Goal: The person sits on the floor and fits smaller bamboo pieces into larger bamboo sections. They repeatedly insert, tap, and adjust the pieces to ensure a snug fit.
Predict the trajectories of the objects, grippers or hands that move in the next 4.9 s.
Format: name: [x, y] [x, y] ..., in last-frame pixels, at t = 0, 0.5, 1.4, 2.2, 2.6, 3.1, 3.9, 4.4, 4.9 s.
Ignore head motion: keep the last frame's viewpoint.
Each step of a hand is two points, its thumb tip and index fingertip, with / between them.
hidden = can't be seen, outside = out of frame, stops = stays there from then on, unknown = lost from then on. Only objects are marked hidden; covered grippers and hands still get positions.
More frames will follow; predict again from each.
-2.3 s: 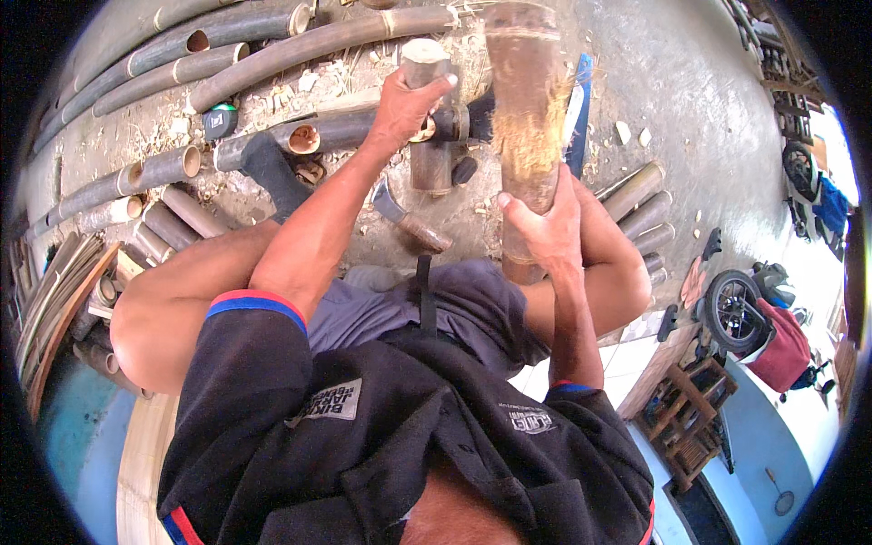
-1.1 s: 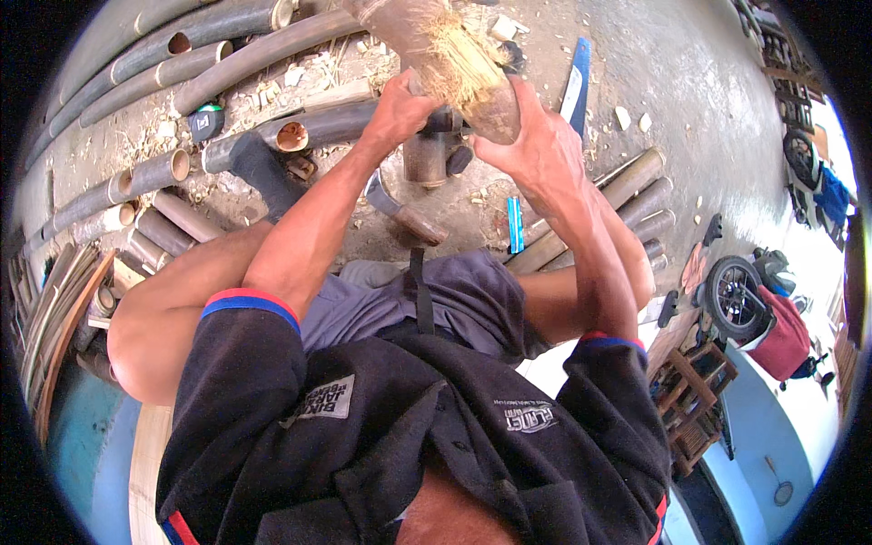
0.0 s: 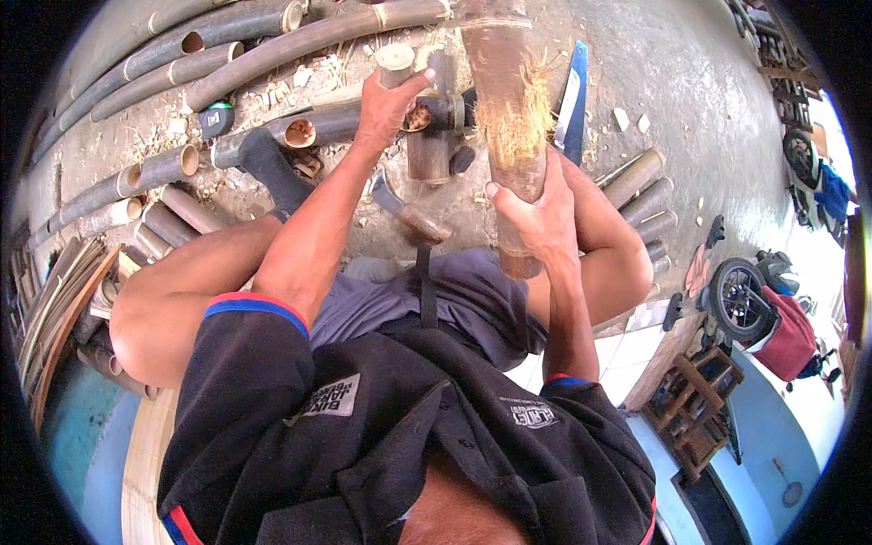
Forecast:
thick frayed bamboo mallet: [512, 125] [507, 81] [516, 110] [511, 141] [532, 155] [554, 152] [533, 188] [500, 170] [561, 150]
wooden-handled chisel: [395, 76] [396, 77] [403, 80] [410, 82] [371, 116] [470, 96] [461, 154] [451, 142] [451, 119]
left hand: [428, 73]/[415, 78] [428, 82]/[422, 80] [442, 85]/[427, 77] [415, 90]/[406, 74] [365, 129]/[379, 100] [471, 110]/[462, 81] [468, 173]/[470, 154] [473, 160]/[470, 137] [475, 130]/[467, 110]
right hand: [497, 188]/[525, 146] [476, 141]/[519, 93] [485, 178]/[531, 127] [478, 192]/[513, 152] [497, 205]/[534, 167] [508, 208]/[546, 169] [490, 249]/[530, 204] [463, 230]/[512, 189] [489, 198]/[541, 161]

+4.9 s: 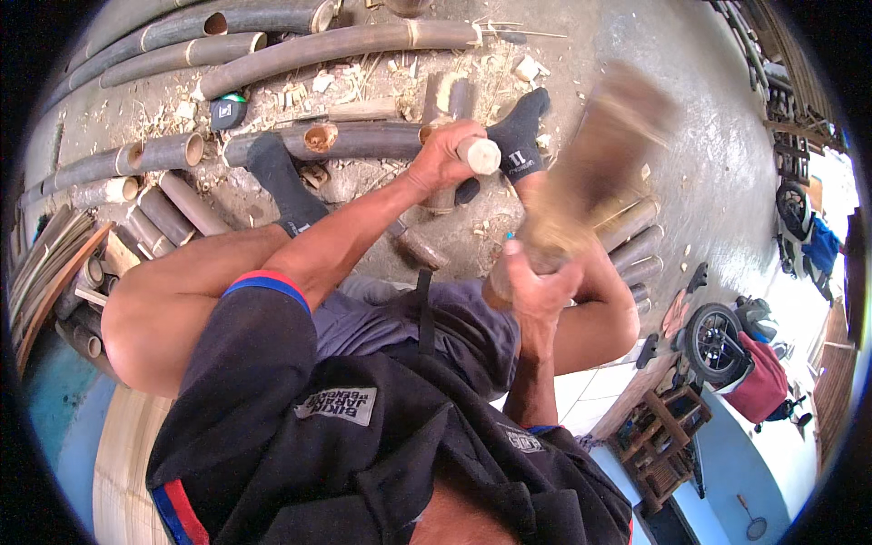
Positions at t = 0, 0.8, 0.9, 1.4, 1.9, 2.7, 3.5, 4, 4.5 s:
thick frayed bamboo mallet: [572, 204] [528, 163] [553, 195] [525, 221] [523, 222] [518, 224] [502, 200] [494, 152] [533, 91]
wooden-handled chisel: [469, 153] [474, 122] [481, 168] [466, 176] [465, 178] [466, 178] [455, 172] [449, 145] [452, 100]
left hand: [491, 168]/[486, 146] [496, 153]/[497, 132] [491, 189]/[499, 163] [479, 202]/[484, 171] [473, 196]/[481, 168] [466, 194]/[479, 170] [478, 190]/[471, 167] [480, 154]/[474, 132] [473, 116]/[472, 99]
right hand: [498, 241]/[551, 211] [502, 210]/[545, 178] [512, 234]/[544, 205] [490, 267]/[519, 235] [482, 274]/[517, 237] [479, 278]/[513, 240] [469, 256]/[523, 217] [476, 216]/[521, 173] [492, 153]/[534, 123]

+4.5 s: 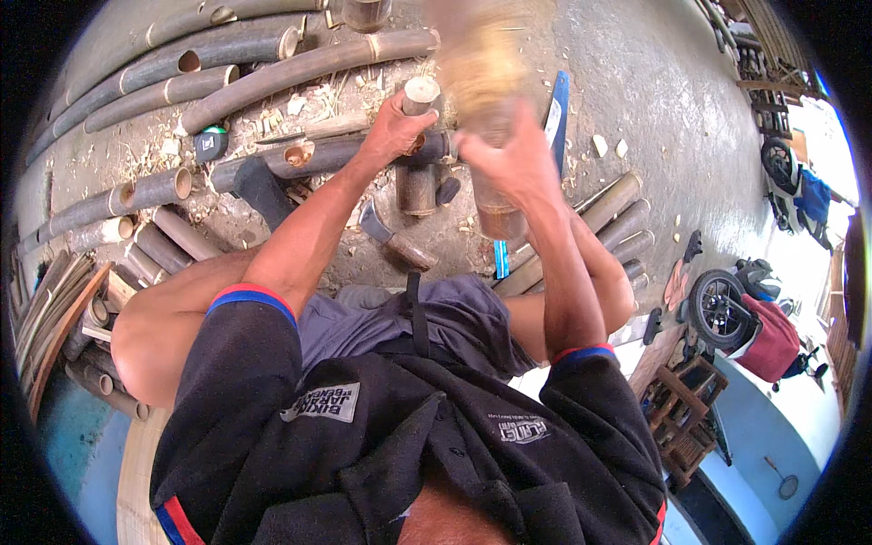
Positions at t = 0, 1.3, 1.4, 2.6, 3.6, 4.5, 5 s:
thick frayed bamboo mallet: [486, 84] [488, 193] [496, 189] [493, 96] [506, 111] [512, 198] [511, 197]
wooden-handled chisel: [417, 106] [432, 169] [431, 168] [407, 118] [424, 110] [317, 82] [305, 126]
left hand: [438, 119]/[435, 103] [462, 181]/[454, 164] [461, 179]/[452, 162] [433, 122]/[424, 118] [448, 125]/[445, 104] [351, 86]/[322, 65] [364, 158]/[355, 116]
right hand: [456, 149]/[494, 115] [474, 237]/[516, 198] [476, 232]/[519, 194] [478, 150]/[519, 109] [474, 161]/[513, 124] [502, 224]/[509, 204] [498, 217]/[501, 201]

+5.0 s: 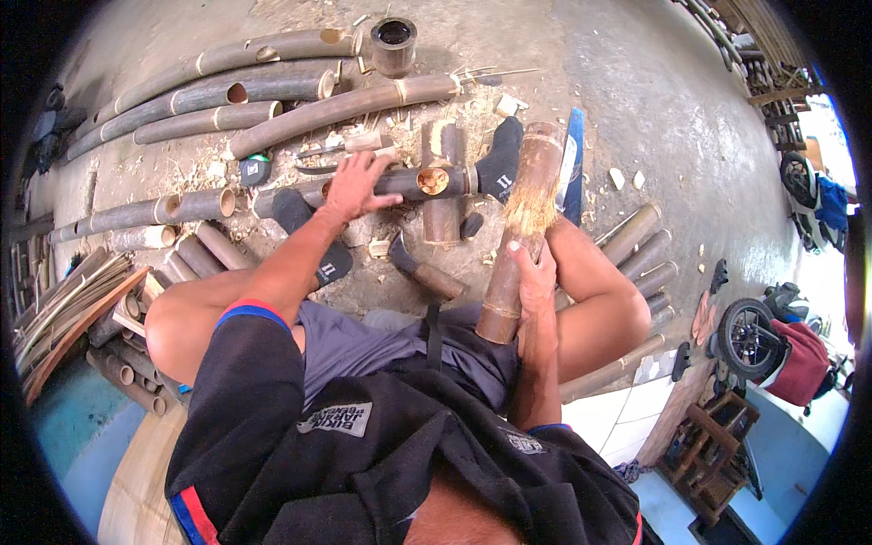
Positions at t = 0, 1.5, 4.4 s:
thick frayed bamboo mallet: [526, 225] [519, 227] [779, 192]
dark bamboo pole with two holes: [379, 187] [372, 209] [372, 209]
long brown bamboo pole: [343, 106] [412, 89] [443, 130]
left hand: [393, 192]/[385, 153] [440, 80]/[404, 52] [488, 132]/[449, 80]

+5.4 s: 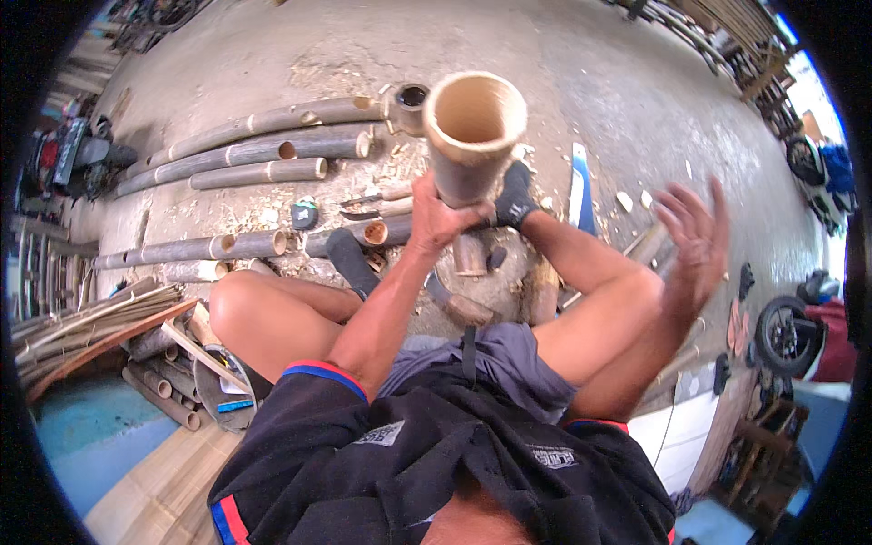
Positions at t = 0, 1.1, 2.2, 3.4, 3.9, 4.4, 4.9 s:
dark bamboo pole with two holes: [395, 230] [395, 230] [417, 224] [335, 114] [306, 124] [421, 215] [414, 229]
long brown bamboo pole: [466, 170] [508, 191] [568, 261] [595, 266] [588, 264] [602, 270] [587, 200]
left hand: [491, 206]/[475, 174] [533, 236]/[511, 157] [457, 228]/[435, 197] [356, 111]/[321, 100] [332, 127]/[298, 119] [433, 231]/[440, 194] [427, 245]/[435, 209]
right hand: [644, 240]/[671, 165] [515, 231]/[502, 124] [667, 238]/[659, 190] [660, 256]/[662, 219] [650, 251]/[654, 215] [710, 280]/[705, 215] [748, 235]/[703, 132]

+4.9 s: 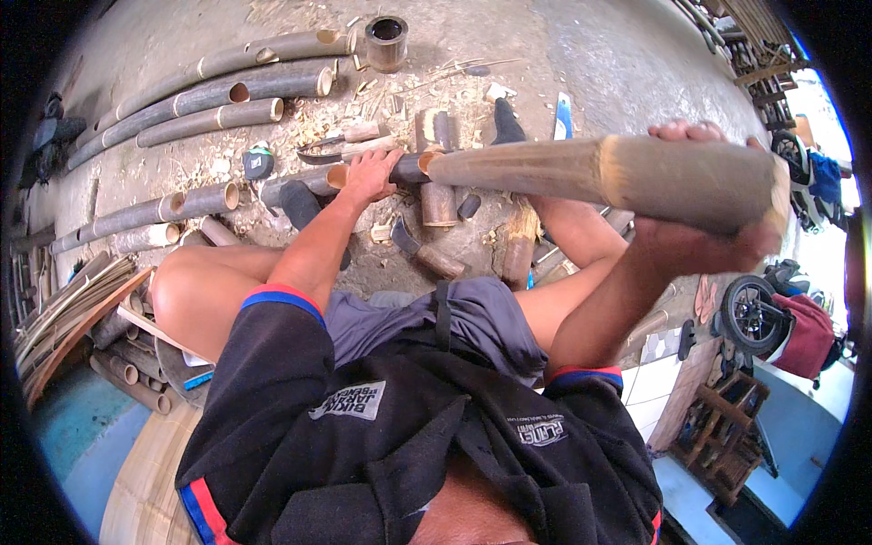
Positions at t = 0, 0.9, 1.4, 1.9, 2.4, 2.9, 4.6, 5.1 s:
thick frayed bamboo mallet: [520, 238] [520, 238] [520, 238] [520, 238] [755, 129] [777, 194] [739, 98] hidden
dark bamboo pole with two holes: [376, 173] [401, 187] stops
long brown bamboo pole: [602, 172] [459, 76] [445, 70] [433, 52] [453, 65] [455, 84] [455, 80] [440, 65]
left hand: [390, 190]/[400, 151] [503, 82]/[454, 37] [498, 83]/[442, 39] outside [518, 41]/[455, 10] [510, 30]/outside [491, 15]/outside [491, 30]/[438, 5]
right hand: [772, 257]/[744, 133] outside [613, 75]/[600, 50] [526, 252]/[541, 250] [697, 171]/[741, 160] unknown

